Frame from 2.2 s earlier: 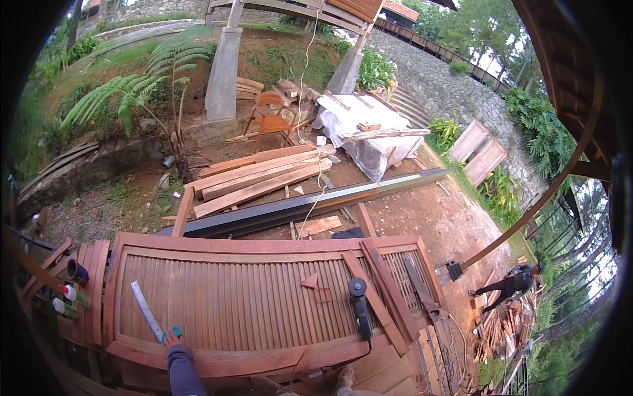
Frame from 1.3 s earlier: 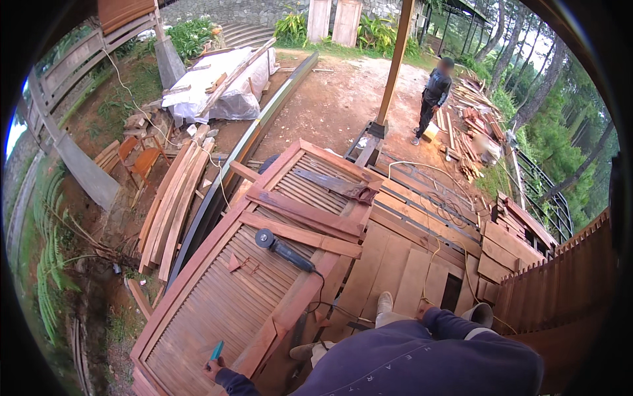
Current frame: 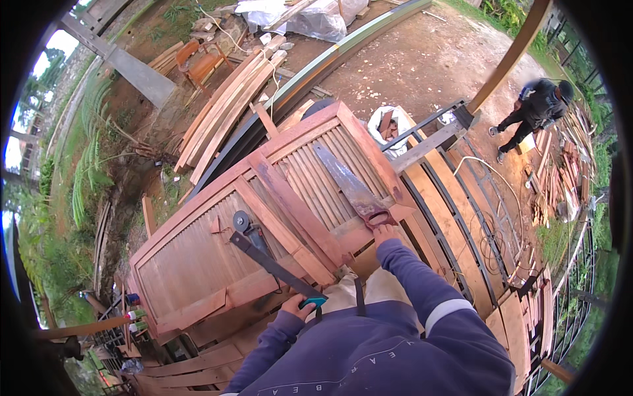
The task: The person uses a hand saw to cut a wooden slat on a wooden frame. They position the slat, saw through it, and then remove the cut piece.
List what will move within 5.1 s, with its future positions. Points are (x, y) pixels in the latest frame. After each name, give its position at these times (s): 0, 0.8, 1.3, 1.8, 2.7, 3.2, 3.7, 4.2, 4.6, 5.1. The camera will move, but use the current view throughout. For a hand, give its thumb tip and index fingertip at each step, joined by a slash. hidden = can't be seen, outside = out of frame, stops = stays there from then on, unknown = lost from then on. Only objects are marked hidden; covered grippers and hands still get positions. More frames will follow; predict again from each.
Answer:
metal try square with teal handle: (279, 271) (305, 303) (331, 203) (361, 181) (372, 178) stops
hand saw with red-brown wooden handle: (353, 188) (319, 201) (314, 200) stops
left hand: (315, 304)/(309, 300) (349, 317)/(342, 319) (361, 246)/(354, 241) (377, 215)/(374, 210) (383, 214)/(381, 207) stops
right hand: (376, 243)/(376, 235) (358, 255)/(351, 249) (362, 249)/(356, 244) (423, 219)/(422, 218) (404, 194)/(404, 188) stops

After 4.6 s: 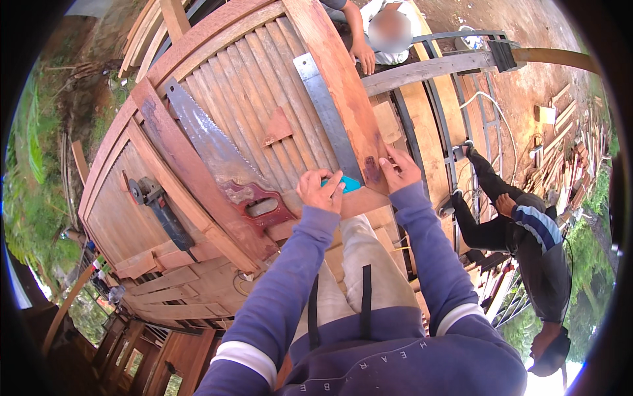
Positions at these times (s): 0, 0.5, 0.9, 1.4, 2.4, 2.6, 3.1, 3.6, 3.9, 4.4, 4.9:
metal try square with teal handle: (327, 120) (328, 121) (329, 122) (322, 122) (298, 129) (298, 129) (297, 127) (212, 205) (210, 202) stops
hand saw with red-brown wooden handle: (223, 155) (223, 155) (223, 155) (223, 155) (221, 153) (221, 176) (417, 195) (451, 220) (423, 227) (389, 270) (393, 244)
left hand: (343, 186)/(342, 174) (342, 187)/(341, 174) (340, 186)/(339, 173) (332, 181)/(332, 171) (305, 281)/(308, 273) (293, 263)/(294, 256) (321, 188)/(318, 167) (242, 244)/(236, 232) (251, 246)/(243, 234) (306, 265)/(301, 257) (342, 113)/(304, 99)
right hand: (383, 161)/(386, 145) (383, 160)/(386, 145) (384, 163)/(384, 146) (393, 172)/(394, 160) (267, 218)/(261, 210) (270, 229)/(268, 224) (406, 268)/(408, 267) (424, 272)/(431, 269) (421, 283)/(426, 283) (418, 304)/(424, 302) (424, 286)/(433, 284)

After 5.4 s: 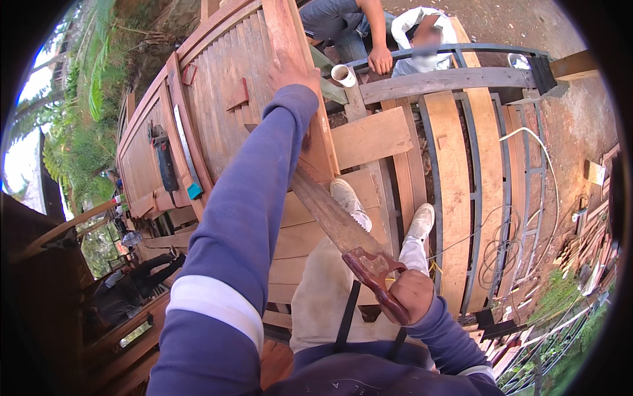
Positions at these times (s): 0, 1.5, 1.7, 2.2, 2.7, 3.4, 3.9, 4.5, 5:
hand saw with red-brown wooden handle: (331, 220) (369, 221) (377, 226) (354, 216) (374, 230) (385, 234) (374, 228) (367, 218) (362, 231)
right hand: (382, 303)/(392, 297) (424, 311)/(435, 305) (425, 315)/(436, 307) (398, 301)/(409, 294) (416, 321)/(428, 314) (426, 326)/(438, 321) (416, 315)/(428, 307) (419, 302)/(431, 297) (414, 288)/(422, 294)

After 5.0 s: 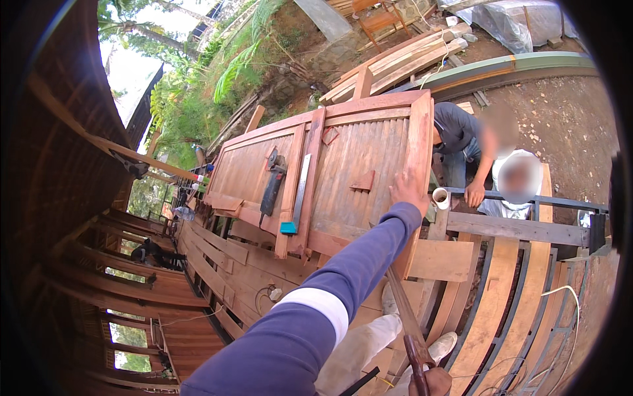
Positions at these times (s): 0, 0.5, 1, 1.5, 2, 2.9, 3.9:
hand saw with red-brown wooden handle: (408, 322) (411, 337) (399, 322) (396, 302) (401, 333) (413, 350) (478, 279)
right hand: (417, 380)/(420, 387) outside (408, 394)/(419, 393) (407, 376)/(419, 376) outside outside (438, 332)/(449, 334)

